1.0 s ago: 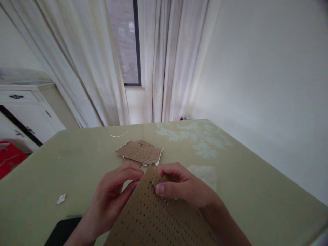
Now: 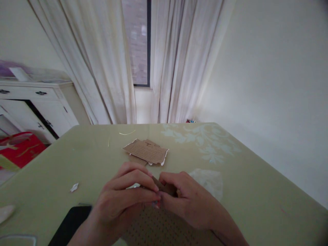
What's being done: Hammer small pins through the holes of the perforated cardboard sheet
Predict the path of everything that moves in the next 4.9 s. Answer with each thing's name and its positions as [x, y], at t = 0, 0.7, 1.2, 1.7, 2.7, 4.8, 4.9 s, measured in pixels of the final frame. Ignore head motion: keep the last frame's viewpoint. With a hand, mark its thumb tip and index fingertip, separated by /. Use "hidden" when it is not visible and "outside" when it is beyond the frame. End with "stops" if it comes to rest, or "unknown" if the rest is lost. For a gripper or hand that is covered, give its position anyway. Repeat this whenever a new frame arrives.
large perforated cardboard sheet: [163, 226] [165, 209] [158, 211] [153, 213] [165, 218] [159, 207] [162, 204]
left hand: [152, 201]/[163, 206] [117, 172]/[115, 171] [133, 165]/[136, 162] [155, 183]/[157, 190] unknown
right hand: [156, 198]/[169, 202] [165, 186]/[172, 182] [165, 198]/[166, 184] [168, 200]/[167, 188] [159, 191]/[169, 191] [166, 177]/[163, 171] [166, 176]/[163, 171]

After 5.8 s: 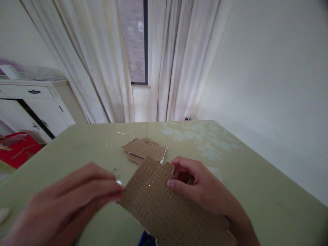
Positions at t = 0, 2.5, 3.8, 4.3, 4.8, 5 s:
large perforated cardboard sheet: [169, 208] [166, 190] outside outside outside outside
right hand: [166, 184]/[167, 177] [170, 168]/[169, 160] [188, 194]/[185, 188] [188, 212]/[188, 196] [189, 209]/[186, 202] [196, 200]/[193, 196]

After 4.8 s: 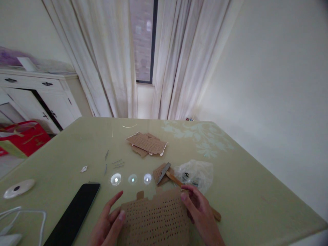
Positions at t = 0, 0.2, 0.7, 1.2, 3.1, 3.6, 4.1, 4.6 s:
large perforated cardboard sheet: [155, 220] [155, 221] [155, 221] [155, 221] [162, 237] [162, 220] [160, 214] [159, 215]
wooden-handled hammer: [176, 180] [176, 180] [178, 181] [179, 182] [189, 199] [193, 191] [191, 184] [189, 185]
small metal pin: [106, 169] [106, 169] [106, 167] [155, 185] hidden [160, 187] [158, 184] [155, 181]
left hand: [120, 207]/[121, 191] [111, 182]/[111, 181] [104, 168]/[103, 174] [155, 183]/[155, 186] unknown
right hand: [183, 192]/[181, 188] [189, 186]/[187, 184] [185, 190]/[179, 185] [183, 189]/[178, 181] [174, 218]/[184, 216] [178, 196]/[187, 198] [178, 189]/[184, 190] [177, 191]/[183, 193]

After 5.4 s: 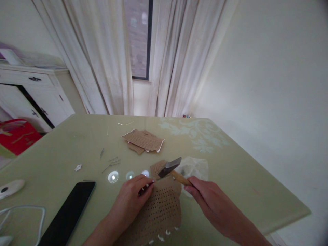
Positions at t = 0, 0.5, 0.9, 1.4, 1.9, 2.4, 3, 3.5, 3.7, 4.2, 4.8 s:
large perforated cardboard sheet: [156, 212] [156, 211] [156, 212] [156, 215] [149, 213] stops
wooden-handled hammer: [183, 180] [174, 184] [177, 181] [172, 183] [180, 188] [182, 191] [182, 192] [181, 192] [181, 192] [181, 189] [174, 182]
small metal pin: [106, 169] [106, 169] [106, 169] [106, 169] [104, 168] [104, 167] [155, 180] [156, 181] [156, 180] [156, 181] [156, 184]
left hand: [152, 184]/[156, 186] [152, 184]/[152, 192] [154, 191]/[155, 187] [159, 205]/[152, 189] [124, 174]/[125, 175] [103, 165]/[105, 169] [153, 178]/[155, 182] [152, 179]/[156, 183] [152, 180]/[156, 182] [152, 180]/[157, 183] [154, 181]/[156, 188]
right hand: [186, 186]/[188, 196] [178, 188]/[180, 197] [179, 187]/[180, 195] [175, 190]/[176, 197] [184, 194]/[184, 204] [186, 197]/[186, 207] [185, 198]/[186, 208] [185, 198]/[185, 208] [184, 198]/[184, 206] [186, 194]/[185, 202] [180, 188]/[181, 198]

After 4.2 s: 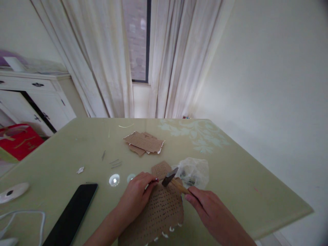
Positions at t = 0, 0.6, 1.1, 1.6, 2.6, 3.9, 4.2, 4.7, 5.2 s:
wooden-handled hammer: [182, 189] [175, 182] [179, 180] [173, 184] [185, 192] [184, 195] [184, 195] [185, 180] [182, 177]
small metal pin: [116, 167] [116, 167] [116, 167] [116, 167] [118, 165] [160, 179] stops
left hand: [153, 181]/[158, 184] [155, 181]/[157, 189] [157, 197]/[157, 184] [159, 200]/[154, 187] [114, 165]/[117, 167] [158, 179]/[160, 183] [159, 179]/[160, 184] [158, 179]/[161, 183] [159, 181]/[163, 185]
right hand: [186, 194]/[186, 201] [180, 188]/[182, 197] [182, 187]/[184, 196] [178, 191]/[180, 200] [191, 199]/[189, 208] [188, 202]/[190, 213] [188, 201]/[189, 211] [187, 186]/[190, 198] [187, 184]/[190, 195]

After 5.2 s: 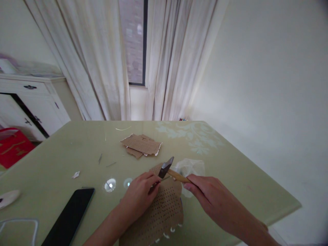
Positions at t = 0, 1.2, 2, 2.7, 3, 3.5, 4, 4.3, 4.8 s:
wooden-handled hammer: [180, 178] [176, 185] [184, 191] [186, 190] [184, 192] [184, 192] [180, 181] [179, 183] [177, 185]
small metal pin: [108, 184] [108, 184] [127, 176] [144, 169] [161, 178] [163, 179] [163, 182] [163, 184] [162, 185]
left hand: [157, 183]/[161, 186] [160, 197]/[157, 189] [120, 179]/[125, 181] [140, 170]/[142, 171] [160, 175]/[160, 180] [160, 178]/[162, 184] [160, 181]/[163, 185] [160, 183]/[161, 189] [162, 198]/[160, 189]
right hand: [184, 184]/[188, 195] [179, 190]/[181, 200] [188, 196]/[187, 205] [191, 196]/[192, 207] [190, 196]/[191, 207] [190, 197]/[190, 207] [185, 185]/[187, 195] [183, 188]/[186, 198] [182, 190]/[185, 200]

